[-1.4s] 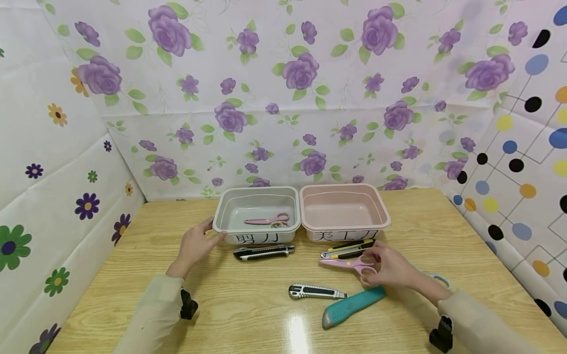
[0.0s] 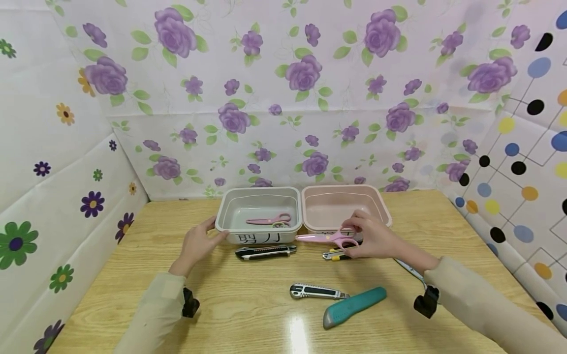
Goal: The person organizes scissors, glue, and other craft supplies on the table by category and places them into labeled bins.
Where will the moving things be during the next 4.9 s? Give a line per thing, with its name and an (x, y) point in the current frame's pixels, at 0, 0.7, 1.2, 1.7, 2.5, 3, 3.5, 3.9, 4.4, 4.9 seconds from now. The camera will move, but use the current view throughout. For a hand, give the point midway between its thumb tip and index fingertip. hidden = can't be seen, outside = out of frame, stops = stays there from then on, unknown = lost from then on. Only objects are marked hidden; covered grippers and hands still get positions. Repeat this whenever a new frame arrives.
light pink scissors: (330, 239) (312, 227) (296, 217) (289, 213) (278, 215) (271, 218) (268, 218) (265, 217) (263, 215) (269, 221)
right hand: (338, 238) (321, 225) (305, 216) (297, 212) (284, 215) (278, 217) (274, 219) (272, 217) (270, 214) (269, 209)

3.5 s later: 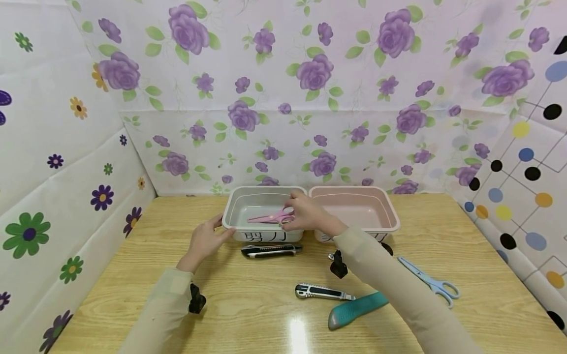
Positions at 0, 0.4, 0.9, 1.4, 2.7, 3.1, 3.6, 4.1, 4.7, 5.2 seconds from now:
right hand: (281, 218) (279, 216) (277, 213) (276, 208) (354, 238) (398, 262) (428, 284) (434, 292) stops

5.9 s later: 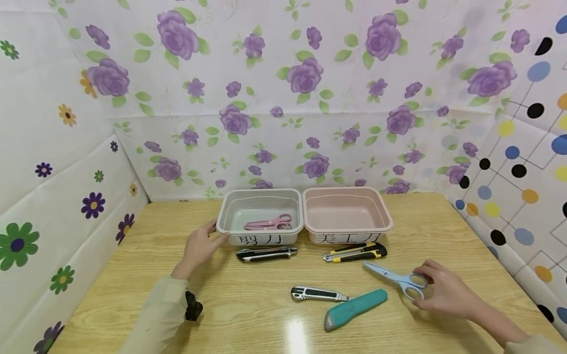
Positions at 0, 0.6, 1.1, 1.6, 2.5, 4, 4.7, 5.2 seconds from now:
light blue scissors: (399, 280) (370, 260) (349, 241) (330, 222) (302, 207) (284, 206) (276, 211) (269, 213)
right hand: (404, 286) (379, 262) (357, 243) (337, 223) (312, 209) (293, 207) (285, 211) (277, 214)

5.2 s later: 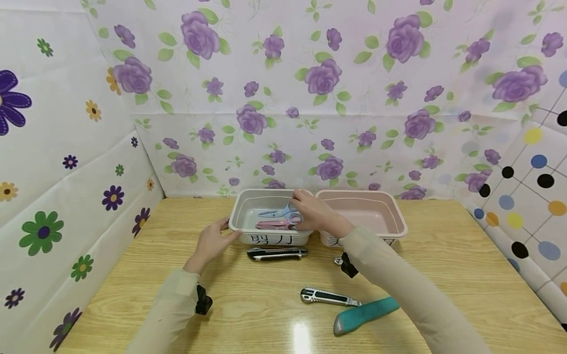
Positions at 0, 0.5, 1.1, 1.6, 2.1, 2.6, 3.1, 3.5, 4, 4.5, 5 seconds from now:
right hand: (290, 215) (286, 215) (286, 208) (296, 218) (309, 234) (325, 262) (331, 286) (328, 291) (325, 295) (326, 291) (327, 283)

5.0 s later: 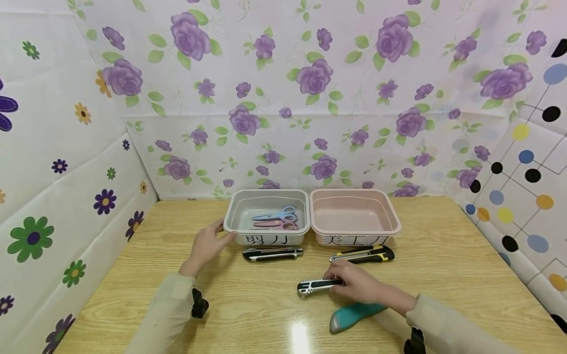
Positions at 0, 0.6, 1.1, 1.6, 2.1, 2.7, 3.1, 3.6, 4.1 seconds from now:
white and black utility knife: (325, 284) (329, 270) (334, 257) (343, 246) (351, 234) (357, 224) (359, 216) (357, 214) (351, 219)
right hand: (322, 281) (328, 267) (333, 256) (341, 244) (351, 233) (355, 223) (357, 216) (355, 216) (349, 218)

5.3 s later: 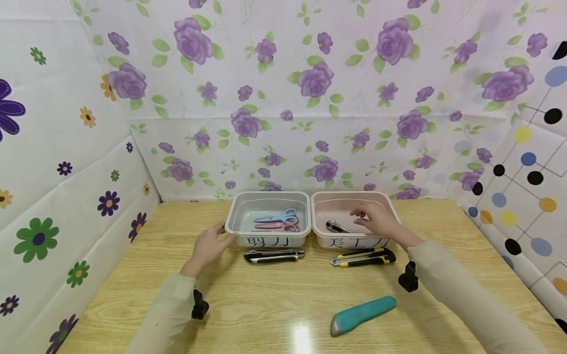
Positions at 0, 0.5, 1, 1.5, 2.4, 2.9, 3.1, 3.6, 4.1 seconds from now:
teal utility knife: (363, 314) (363, 314) (363, 314) (363, 314) (363, 315) (362, 310) (361, 299) (363, 283) (362, 267)
right hand: (347, 217) (350, 222) (351, 243) (352, 271) (353, 306) (352, 307) (354, 297) (357, 280) (357, 267)

